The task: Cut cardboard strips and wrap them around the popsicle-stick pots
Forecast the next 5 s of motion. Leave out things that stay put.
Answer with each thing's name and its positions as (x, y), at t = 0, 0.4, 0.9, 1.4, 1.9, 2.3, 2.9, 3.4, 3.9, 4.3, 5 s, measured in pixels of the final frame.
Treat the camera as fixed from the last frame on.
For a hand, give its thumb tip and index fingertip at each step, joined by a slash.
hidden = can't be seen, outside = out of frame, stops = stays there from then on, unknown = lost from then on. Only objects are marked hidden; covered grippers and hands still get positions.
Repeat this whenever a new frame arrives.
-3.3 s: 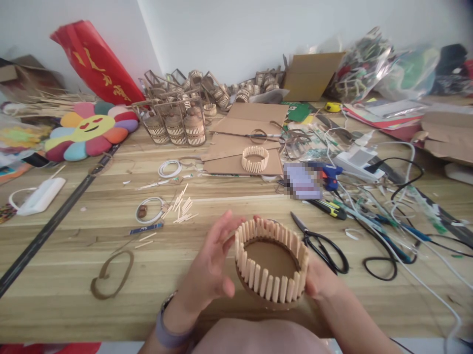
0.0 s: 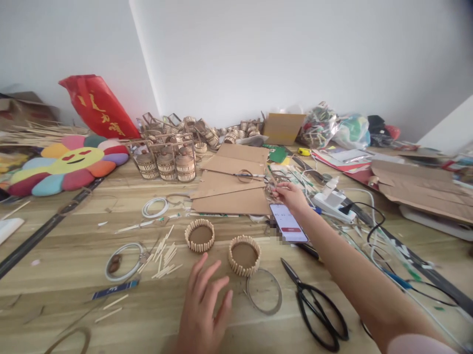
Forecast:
round popsicle-stick pot: (244, 256) (244, 256) (244, 256) (244, 256) (244, 256) (244, 256) (244, 256) (244, 256) (242, 252) (242, 245) (236, 239)
thin brown cardboard strip: (271, 187) (264, 232) (253, 253) (239, 316) (246, 286) (239, 233) (241, 236) (262, 258) (248, 264) (247, 259) (249, 249)
left hand: (221, 288)/(229, 283) (250, 326)/(255, 313) outside (179, 310)/(175, 320) (187, 289)/(186, 298) (202, 250)/(203, 257) (204, 253)/(208, 260) (224, 289)/(233, 289) (237, 274)/(244, 259) (231, 262)/(236, 260) (238, 255)/(235, 256)
right hand: (274, 179)/(271, 179) (275, 283)/(259, 272) outside/(238, 341) (301, 310)/(294, 317) (305, 282)/(305, 290) (269, 228)/(273, 229) (279, 237)/(277, 237) (275, 269)/(276, 274) (251, 268)/(255, 271) (249, 261)/(252, 266) (258, 251)/(252, 251)

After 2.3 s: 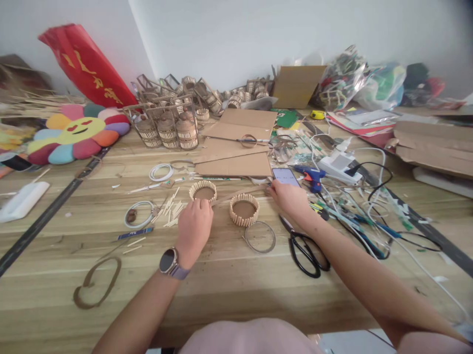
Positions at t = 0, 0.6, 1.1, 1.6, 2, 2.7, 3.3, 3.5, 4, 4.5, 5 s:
round popsicle-stick pot: (244, 209) (244, 209) (244, 209) (242, 206) (242, 202) (236, 197) (233, 195) (233, 194) (233, 194) (235, 191) (236, 197)
thin brown cardboard strip: (239, 192) (242, 195) (260, 213) (248, 217) (247, 213) (249, 206) (245, 210) (244, 212) (241, 219) (239, 225) (234, 217)
left hand: (205, 205)/(206, 211) (207, 208)/(211, 213) (225, 235)/(233, 235) (237, 225)/(243, 214) (232, 216)/(236, 215) (239, 210)/(236, 211) (239, 207)/(239, 210) (241, 205)/(240, 210) (241, 205)/(240, 209) (239, 204)/(238, 208) (225, 198)/(230, 195)
right hand: (270, 188)/(273, 190) (278, 195)/(276, 196) (272, 221)/(272, 225) (250, 220)/(254, 223) (249, 215)/(251, 219) (257, 207)/(252, 208) (249, 208)/(251, 214) (247, 208)/(248, 214) (247, 208)/(246, 211) (252, 203)/(253, 201) (245, 187)/(242, 184)

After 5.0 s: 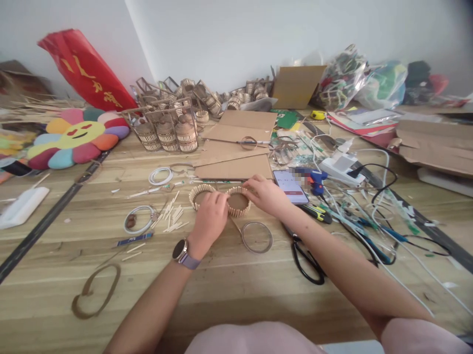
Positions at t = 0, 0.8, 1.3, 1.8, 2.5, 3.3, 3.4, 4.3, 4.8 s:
round popsicle-stick pot: (237, 202) (248, 199) stops
thin brown cardboard strip: (235, 222) (226, 207) (222, 202) (237, 266) (245, 269) (246, 274) (248, 275) (238, 276) (229, 278)
thin roll of double-sided tape: (256, 237) (256, 237) (261, 247) (266, 261) (264, 252) (249, 243) (253, 249) (252, 299) (239, 293)
left hand: (225, 202)/(230, 199) (223, 216)/(228, 220) (222, 209)/(233, 208) (210, 283)/(196, 306) (221, 268)/(224, 276) (232, 260)/(235, 268) (233, 263)/(237, 273) (221, 306)/(231, 291) (224, 311)/(229, 293)
right hand: (246, 191)/(243, 188) (254, 206)/(255, 208) (254, 253)/(256, 260) (271, 229)/(264, 214) (272, 257)/(276, 254) (249, 256)/(248, 260) (251, 256)/(246, 257) (243, 268)/(244, 279) (229, 271)/(230, 280)

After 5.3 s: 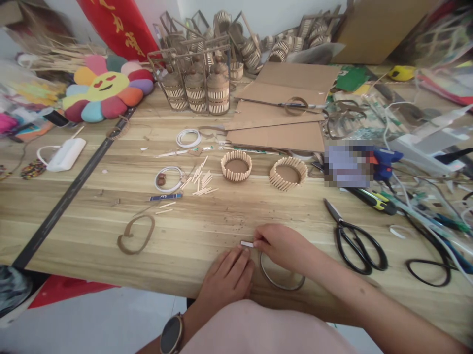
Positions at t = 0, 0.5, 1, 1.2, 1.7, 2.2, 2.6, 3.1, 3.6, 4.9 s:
thin brown cardboard strip: (253, 248) (252, 247) (252, 247) (252, 247) (258, 245) (269, 248) (269, 247) (269, 247) (269, 247) (277, 248)
thin roll of double-sided tape: (283, 267) (283, 267) (283, 266) (283, 266) (287, 271) (305, 278) (305, 278) (304, 281) (303, 281) (314, 282)
left hand: (247, 276)/(252, 264) (246, 275)/(247, 263) (246, 274)/(246, 263) (246, 271)/(247, 255) (246, 259)/(248, 247) (246, 259)/(250, 246) (246, 259)/(250, 247) (247, 259)/(250, 247) (246, 258)/(251, 247) (264, 263)/(268, 252)
right hand: (256, 241)/(258, 248) (257, 240)/(258, 247) (257, 239)/(258, 248) (258, 240)/(260, 250) (262, 243)/(258, 257) (279, 250)/(283, 260) (283, 250)/(283, 258) (283, 248)/(281, 255) (283, 247)/(280, 253) (290, 248)/(289, 267)

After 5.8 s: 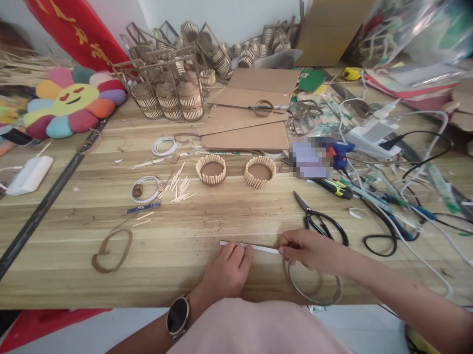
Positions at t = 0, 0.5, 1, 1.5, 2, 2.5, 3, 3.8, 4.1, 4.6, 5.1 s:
thin brown cardboard strip: (266, 247) (266, 247) (266, 247) (254, 246) (253, 245) (256, 245) (256, 245) (242, 245) stops
thin roll of double-sided tape: (313, 279) (313, 279) (311, 276) (293, 271) (289, 268) (320, 269) (320, 271) (304, 272) (312, 272) (335, 270) (338, 277)
left hand: (242, 258)/(249, 247) (243, 258)/(249, 247) (243, 258)/(250, 247) (239, 254)/(247, 244) (245, 262)/(251, 249) (245, 259)/(251, 249) (245, 261)/(253, 247) (261, 267)/(267, 253) (264, 267)/(267, 253) (264, 265)/(271, 252) (266, 263)/(272, 249)
right hand: (279, 250)/(286, 259) (277, 249)/(285, 258) (281, 245)/(285, 259) (267, 244)/(269, 254) (267, 238)/(274, 258) (286, 250)/(296, 256) (287, 246)/(297, 258) (274, 246)/(280, 259) (276, 242)/(278, 256) (296, 254)/(309, 257) (306, 254)/(310, 260)

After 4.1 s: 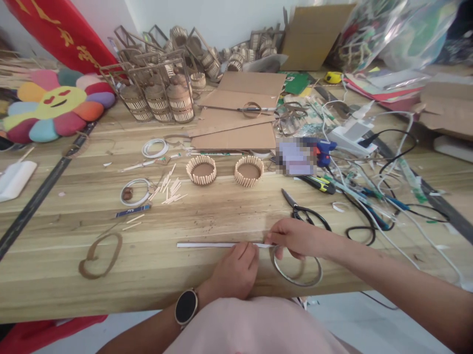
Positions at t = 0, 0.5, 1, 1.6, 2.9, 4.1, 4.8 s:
thin brown cardboard strip: (233, 244) (233, 245) (232, 245) (231, 245) (267, 231) hidden (262, 230)
thin roll of double-sided tape: (297, 264) (317, 260) (321, 267) (322, 270) hidden (330, 203) (331, 196)
left hand: (254, 263)/(258, 250) (254, 262)/(261, 248) (256, 259)/(263, 245) (254, 258)/(261, 247) (258, 232)/(263, 240) (215, 201)/(219, 210) (250, 231)/(261, 223)
right hand: (265, 238)/(268, 252) (283, 248)/(296, 250) (293, 248)/(298, 254) (292, 240)/(294, 249) (277, 231)/(266, 233) (328, 213)/(330, 204) (279, 228)/(273, 225)

